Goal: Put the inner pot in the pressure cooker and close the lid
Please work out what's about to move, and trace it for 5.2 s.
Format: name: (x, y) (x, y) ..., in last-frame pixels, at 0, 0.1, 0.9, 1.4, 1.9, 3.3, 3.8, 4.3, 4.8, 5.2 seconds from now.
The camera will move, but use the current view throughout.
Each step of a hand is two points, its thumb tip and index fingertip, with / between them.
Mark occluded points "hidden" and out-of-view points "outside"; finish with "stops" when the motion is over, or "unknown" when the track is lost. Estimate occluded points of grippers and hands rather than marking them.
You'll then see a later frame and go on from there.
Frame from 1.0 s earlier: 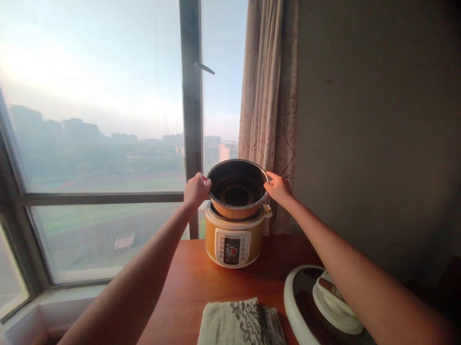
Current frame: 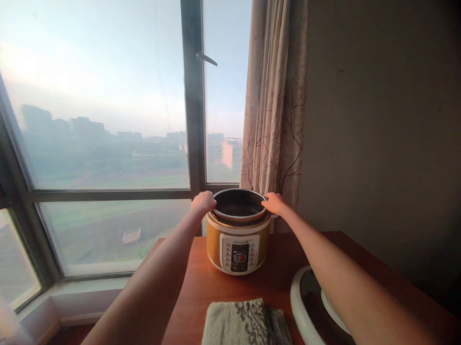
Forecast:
black inner pot: (239, 206) (238, 207) (239, 212) (241, 216) (241, 220) (242, 220) (242, 220) hidden hidden hidden
yellow pressure cooker body: (238, 246) (238, 246) (240, 257) (241, 265) (241, 271) (238, 273) stops
white and brown cooker lid: (323, 310) (323, 310) (323, 310) (323, 310) (323, 310) (352, 320) (350, 258) (241, 229) (230, 225) (234, 225)
left hand: (212, 203)/(214, 202) (213, 205)/(214, 204) (212, 206)/(216, 206) (211, 212)/(211, 207) (211, 213)/(211, 210) (210, 290)/(205, 266) (210, 290)/(205, 267) (209, 298)/(205, 267) stops
right hand: (260, 202)/(263, 200) (261, 205)/(263, 203) (262, 213)/(266, 211) (262, 215)/(266, 213) (272, 217)/(266, 215) (327, 283)/(331, 277) (325, 208)/(330, 206) (241, 199)/(248, 195) (229, 197)/(237, 197) (231, 197)/(240, 196)

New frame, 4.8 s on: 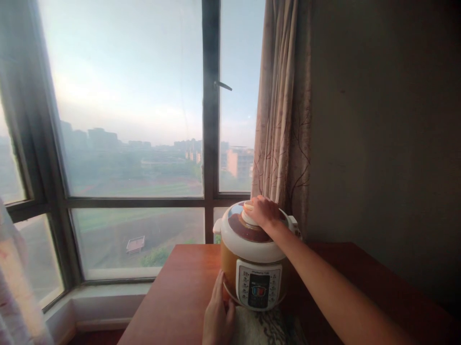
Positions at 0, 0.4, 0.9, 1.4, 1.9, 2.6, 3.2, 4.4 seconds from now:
right hand: (245, 206)/(252, 205) (247, 205)/(255, 205) (246, 207)/(252, 205) (245, 208)/(251, 206) (244, 207)/(252, 206) (245, 206)/(253, 206) (244, 208)/(251, 206) (302, 231)/(299, 232)

